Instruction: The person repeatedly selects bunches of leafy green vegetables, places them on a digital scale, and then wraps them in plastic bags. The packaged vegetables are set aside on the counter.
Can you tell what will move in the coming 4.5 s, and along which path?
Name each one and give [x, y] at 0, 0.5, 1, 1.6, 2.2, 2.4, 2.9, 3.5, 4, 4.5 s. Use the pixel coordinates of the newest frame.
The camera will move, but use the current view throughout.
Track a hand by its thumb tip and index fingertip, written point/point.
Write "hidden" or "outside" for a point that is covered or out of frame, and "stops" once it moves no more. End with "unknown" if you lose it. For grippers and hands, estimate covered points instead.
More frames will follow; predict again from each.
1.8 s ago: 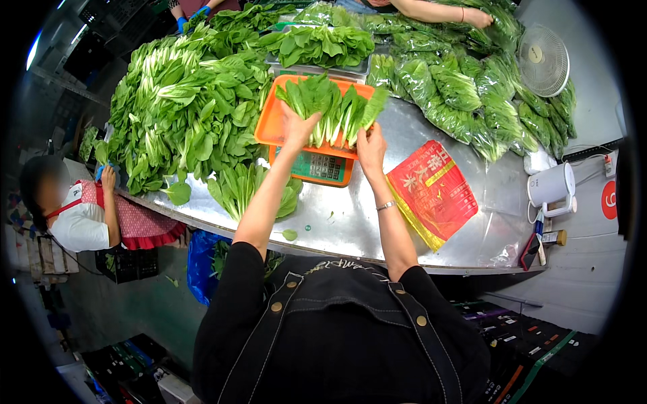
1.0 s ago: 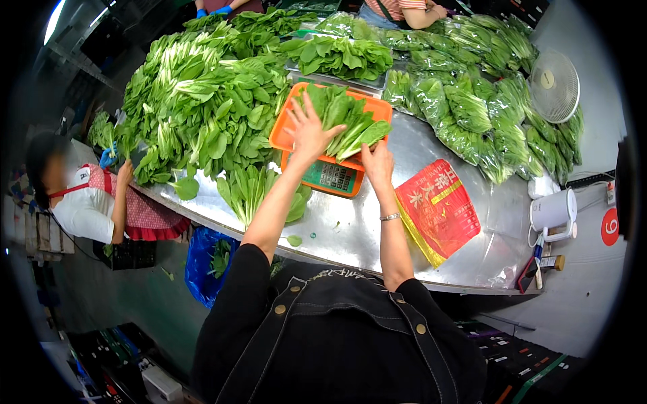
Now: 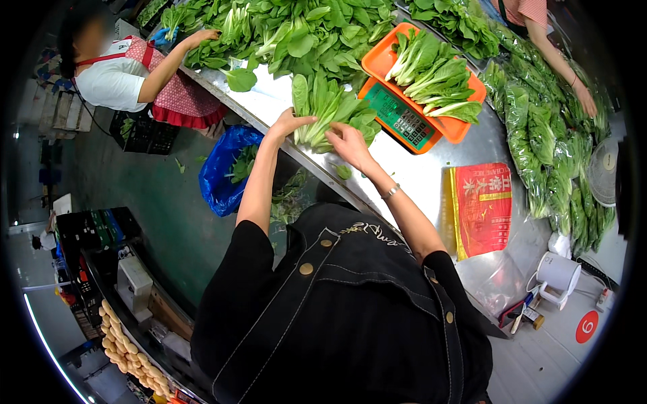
bunch of leafy greens: [319, 111] [315, 102] [312, 89] [515, 117] [485, 101] [475, 87] hidden hidden hidden hidden
single leafy green stalk: hidden hidden hidden hidden hidden hidden hidden [473, 123] [475, 124] [505, 166]
left hand: [317, 119]/[311, 112] [315, 117]/[313, 99] [306, 119]/[303, 100] [465, 131]/[456, 93] [449, 112]/[443, 82] [445, 98]/[440, 71] [444, 103]/[437, 67] [398, 59]/[378, 32] [459, 113]/[456, 95] [454, 115]/[455, 98]
right hand: [328, 134]/[331, 130] [331, 138]/[336, 127] [320, 122]/[320, 119] [459, 131]/[462, 131] [459, 109]/[445, 128] [455, 93]/[442, 109] [468, 118]/[455, 138] [467, 134]/[458, 142] [462, 124]/[462, 126] [499, 162]/[498, 162]

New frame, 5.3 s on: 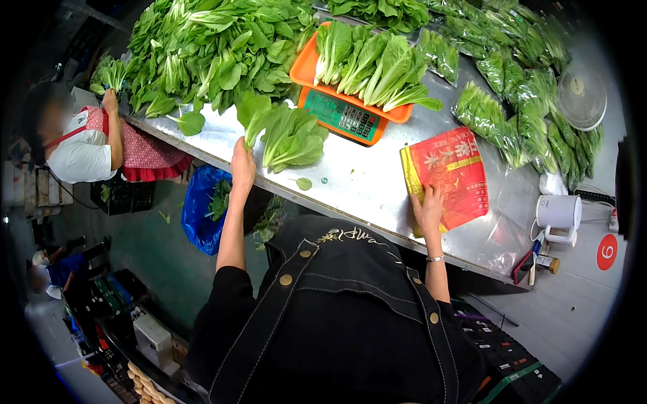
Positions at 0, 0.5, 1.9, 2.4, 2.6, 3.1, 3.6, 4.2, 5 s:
bunch of leafy greens: [369, 67] [369, 67] [379, 46] [390, 56] [441, 98] [462, 160] [434, 174] [439, 170] [442, 176]
left hand: [249, 150]/[244, 137] [309, 61]/[291, 59] [372, 60]/[369, 53] [383, 93]/[389, 74] [422, 140]/[424, 120] [444, 165]/[443, 156] [416, 185]/[414, 178] [435, 191]/[420, 149] [424, 190]/[428, 143]
right hand: [415, 194]/[427, 186] [422, 105]/[422, 109] [377, 55]/[387, 52] [369, 84]/[388, 66] [418, 129]/[433, 112] [446, 171]/[461, 166] [420, 186]/[437, 180] [413, 178]/[423, 178] [431, 217]/[438, 202]

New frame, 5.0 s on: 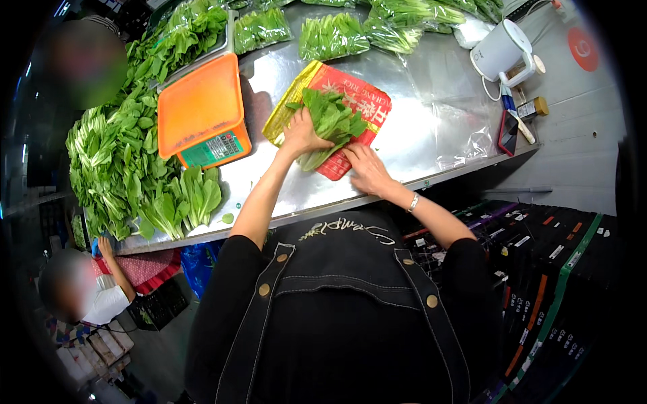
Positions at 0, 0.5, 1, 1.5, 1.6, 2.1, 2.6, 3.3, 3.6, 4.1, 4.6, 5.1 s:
bunch of leafy greens: [327, 126] [303, 115] [305, 126] [306, 121] [306, 122] [312, 128] [317, 116] [427, 122] [481, 195] [476, 164] [444, 150] [345, 116]
red and yellow rice bag: [330, 118] [324, 114] [323, 115] [327, 115] [326, 115] [335, 122] [336, 129] [438, 132] [484, 197] [485, 184] [450, 175] [350, 145]
clear plastic bag: [465, 133] [465, 133] [465, 133] [465, 133] [465, 133] [465, 133] [465, 133] [465, 133] [468, 130] [467, 124] [438, 111] [338, 104]
left hand: [330, 148]/[303, 107] [307, 136]/[300, 106] [314, 135]/[315, 104] [300, 106]/[292, 96] [305, 111]/[301, 107] [316, 146]/[310, 123] [288, 146]/[273, 140] [418, 141]/[411, 102] [457, 155]/[460, 139] [457, 130]/[458, 127] [420, 122]/[425, 118] [357, 126]/[363, 119]
right hand: [352, 167]/[347, 149] [324, 130]/[315, 124] [320, 121]/[306, 107] [320, 123]/[310, 110] [321, 126]/[312, 112] [317, 140]/[312, 117] [299, 134]/[296, 93] [422, 123]/[445, 99] [488, 191]/[500, 186] [465, 179]/[493, 152] [428, 166]/[441, 127] [340, 127]/[358, 91]

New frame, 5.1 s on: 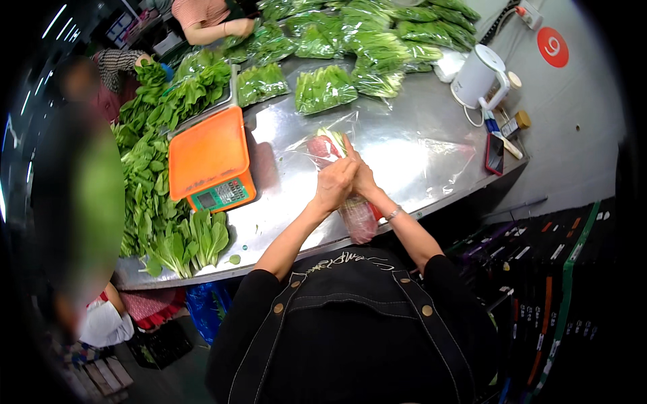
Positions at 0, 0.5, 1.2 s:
bunch of leafy greens: [339, 162] [326, 125] [328, 141]
red and yellow rice bag: [345, 187] [327, 151] [337, 166]
clear plastic bag: [332, 151] [323, 120] [336, 153]
left hand: [350, 169]/[354, 162] [319, 156]/[302, 136] [342, 195]/[346, 197]
right hand: [335, 172]/[349, 138] [314, 143]/[331, 103] [324, 155]/[333, 117]

